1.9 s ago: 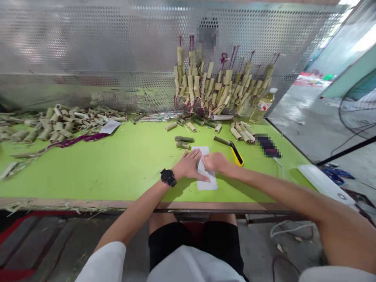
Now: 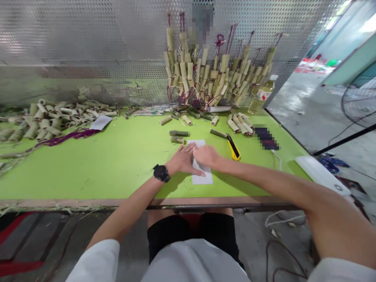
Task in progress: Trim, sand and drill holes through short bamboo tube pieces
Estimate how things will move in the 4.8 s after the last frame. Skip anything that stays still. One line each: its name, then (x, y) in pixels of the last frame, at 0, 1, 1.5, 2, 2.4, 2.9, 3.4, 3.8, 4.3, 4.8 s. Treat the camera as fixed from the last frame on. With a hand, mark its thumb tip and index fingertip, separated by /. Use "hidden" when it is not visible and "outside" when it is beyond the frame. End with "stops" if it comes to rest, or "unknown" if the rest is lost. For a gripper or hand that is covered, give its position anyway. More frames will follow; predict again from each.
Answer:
left hand: (205, 174)/(198, 144) (205, 174)/(198, 144) (204, 174)/(198, 144) (204, 176)/(203, 149) (208, 170)/(203, 153) (208, 158)/(200, 158) (208, 161)/(202, 150) (210, 166)/(203, 153) (207, 180)/(202, 150) (207, 177)/(201, 146)
right hand: (198, 151)/(198, 149) (203, 147)/(208, 152) (201, 147)/(207, 153) (202, 141)/(207, 157) (205, 139)/(206, 157) (203, 143)/(205, 163) (204, 142)/(205, 163) (204, 144)/(206, 162) (199, 144)/(207, 155) (199, 145)/(205, 149)

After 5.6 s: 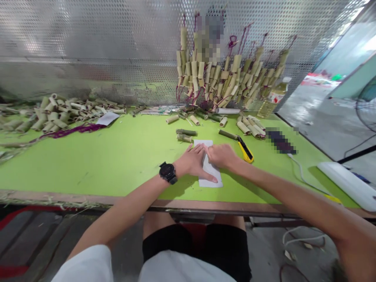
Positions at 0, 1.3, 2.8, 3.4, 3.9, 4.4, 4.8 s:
right hand: (205, 144)/(211, 151) (206, 150)/(207, 151) (206, 143)/(211, 151) (206, 146)/(212, 153) (207, 151)/(214, 157) (208, 153)/(215, 160) (206, 135)/(211, 142)

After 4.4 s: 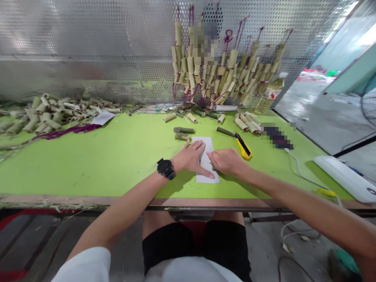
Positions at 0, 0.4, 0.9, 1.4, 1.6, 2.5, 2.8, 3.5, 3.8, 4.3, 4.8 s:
thick pale bamboo tube: hidden hidden hidden hidden hidden (225, 159) (225, 164) (224, 162) (222, 157) (215, 147) (218, 147)
left hand: (215, 177)/(206, 145) (215, 176)/(204, 143) (214, 177)/(205, 144) (214, 178)/(205, 144) (213, 177)/(205, 144) (217, 181)/(215, 156) (223, 166)/(214, 156) (220, 157)/(215, 158) (214, 150)/(210, 154) (215, 151)/(208, 151) (215, 151)/(209, 148)
right hand: (206, 152)/(213, 158) (203, 134)/(209, 141) (205, 139)/(210, 146) (207, 155)/(214, 163) (206, 137)/(211, 144) (223, 134)/(224, 155) (216, 138)/(219, 159) (214, 144)/(216, 161) (214, 149)/(218, 158) (217, 144)/(218, 150) (218, 147)/(215, 146)

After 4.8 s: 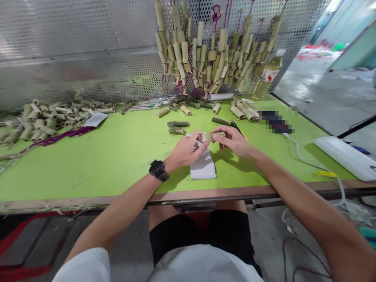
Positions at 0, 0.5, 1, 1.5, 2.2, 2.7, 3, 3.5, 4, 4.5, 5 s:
thick pale bamboo tube: (212, 137) (213, 138) (212, 137) (212, 145) hidden hidden hidden hidden hidden hidden hidden
left hand: (209, 142)/(204, 139) (211, 144)/(209, 139) (213, 146)/(210, 142) (210, 162)/(202, 144) (210, 162)/(203, 146) (211, 168)/(203, 143) stops
right hand: (211, 137)/(209, 136) (209, 145)/(210, 137) (206, 142)/(208, 137) (207, 147)/(209, 143) (203, 137)/(207, 142) (200, 140)/(206, 146) (200, 135)/(206, 142) (202, 134)/(207, 140) (201, 130)/(206, 136) (201, 131)/(207, 137) (199, 127)/(204, 132)

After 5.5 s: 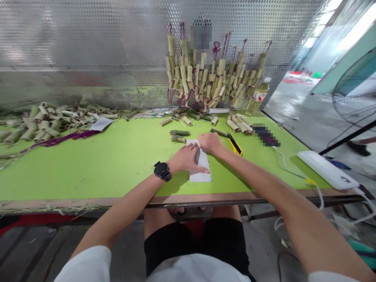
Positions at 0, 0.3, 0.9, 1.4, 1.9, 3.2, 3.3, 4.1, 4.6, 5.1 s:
right hand: (198, 136)/(202, 141) (202, 153)/(207, 158) (202, 150)/(209, 156) (202, 153)/(209, 158) (201, 153)/(206, 157) (199, 145)/(203, 150) (197, 148)/(199, 151) (194, 144)/(197, 147) (196, 146)/(201, 150) (198, 145)/(204, 150)

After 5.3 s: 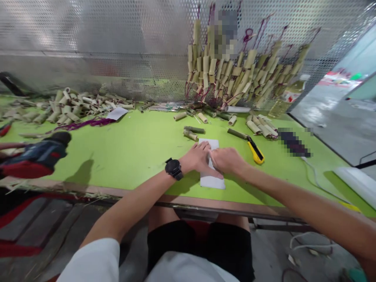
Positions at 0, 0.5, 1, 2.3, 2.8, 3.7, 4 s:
short green bamboo tube: (191, 136) (191, 136) (191, 136) (191, 136) (191, 136) (193, 137) (203, 137)
left hand: (222, 178)/(214, 149) (223, 177)/(211, 146) (222, 178)/(214, 147) (222, 177)/(212, 145) (223, 176)/(215, 145) (192, 137)/(194, 138) (203, 139)/(203, 135)
right hand: (212, 150)/(215, 154) (215, 143)/(219, 147) (212, 145)/(214, 149) (226, 136)/(230, 148) (227, 139)/(230, 149) (218, 145)/(220, 152) (218, 146)/(218, 152)

